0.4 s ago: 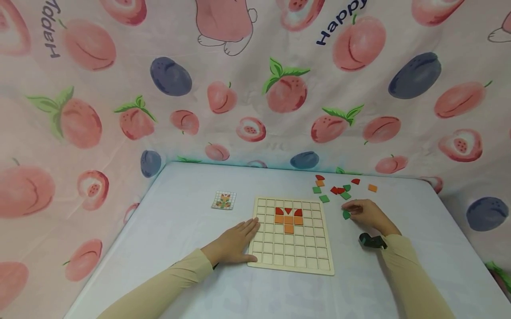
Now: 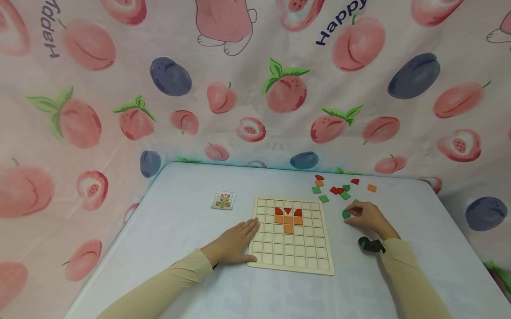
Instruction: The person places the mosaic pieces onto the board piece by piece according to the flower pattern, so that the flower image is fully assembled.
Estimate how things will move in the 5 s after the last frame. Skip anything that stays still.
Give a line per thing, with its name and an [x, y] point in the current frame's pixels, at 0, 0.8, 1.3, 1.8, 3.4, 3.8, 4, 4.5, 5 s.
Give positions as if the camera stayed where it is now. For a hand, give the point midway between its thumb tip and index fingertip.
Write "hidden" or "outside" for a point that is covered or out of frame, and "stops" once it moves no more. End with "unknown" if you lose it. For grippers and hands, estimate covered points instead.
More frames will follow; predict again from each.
green quarter-circle tile: [346, 214] [345, 214] [344, 214] [341, 215] [279, 226] stops
right hand: [345, 216] [346, 217] [347, 217] [344, 216] [281, 228] [282, 229] [283, 229] [283, 229] [303, 219]

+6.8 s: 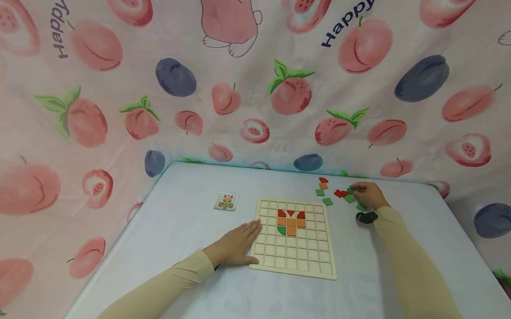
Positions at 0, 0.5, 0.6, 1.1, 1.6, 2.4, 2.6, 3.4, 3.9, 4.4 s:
green quarter-circle tile: [350, 191] [352, 193] [352, 192] [352, 193] [353, 195] [334, 203] [330, 206] [306, 229] [302, 231] [301, 231]
right hand: [352, 191] [352, 193] [352, 193] [352, 195] [354, 196] [335, 205] [330, 207] [306, 229] stops

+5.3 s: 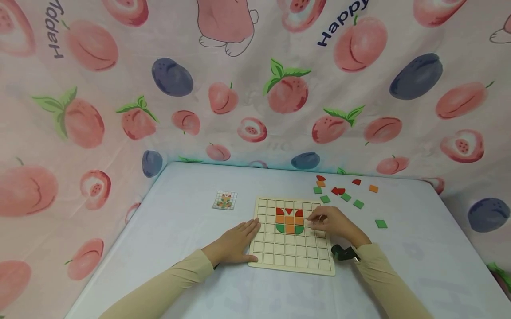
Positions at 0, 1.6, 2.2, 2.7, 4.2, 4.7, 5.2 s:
green square tile: [381, 223] [381, 223] [381, 224] [382, 225] [377, 224] [354, 219] [323, 223]
right hand: [310, 224] [384, 221] [382, 225] [382, 227] [380, 226] [356, 221] [324, 225]

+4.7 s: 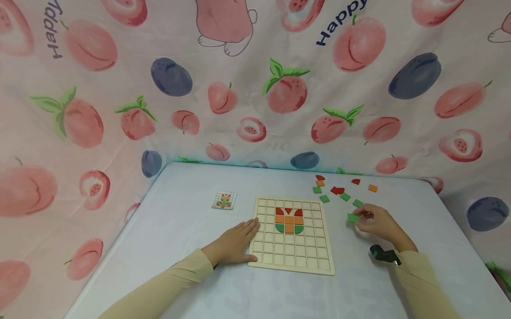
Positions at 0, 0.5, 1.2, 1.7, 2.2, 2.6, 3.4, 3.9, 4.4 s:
green square tile: [353, 218] [322, 223] [295, 234] [291, 237] stops
right hand: [355, 220] [324, 224] [297, 235] [294, 238] [293, 239] [292, 239] [303, 230] [337, 199] [344, 186]

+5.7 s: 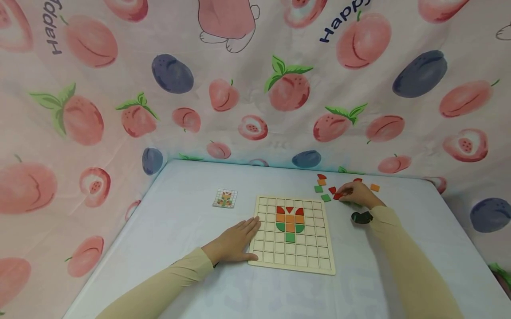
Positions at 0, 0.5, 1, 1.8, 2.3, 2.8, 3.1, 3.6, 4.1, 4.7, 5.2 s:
red quarter-circle tile: [337, 196] [332, 201] [329, 203] [333, 209] [332, 210] [333, 210] [333, 210] [325, 212] [310, 224] [301, 237] [301, 238]
right hand: [338, 197] [335, 203] [331, 204] [334, 210] [332, 210] [335, 212] [335, 212] [326, 213] [313, 224] [303, 239] [304, 241]

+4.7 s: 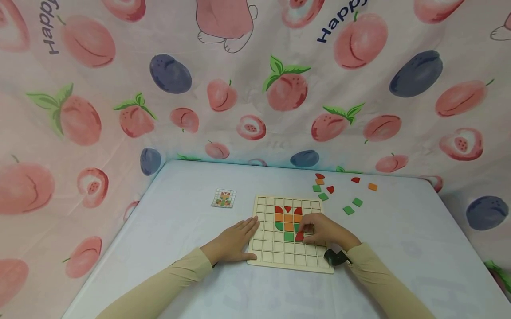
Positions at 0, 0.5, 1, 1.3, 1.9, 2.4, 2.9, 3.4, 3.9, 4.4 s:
right hand: [301, 238] [302, 240] [304, 236] [320, 206] [333, 187] [330, 189] [331, 190] [332, 193] [335, 194] [336, 195]

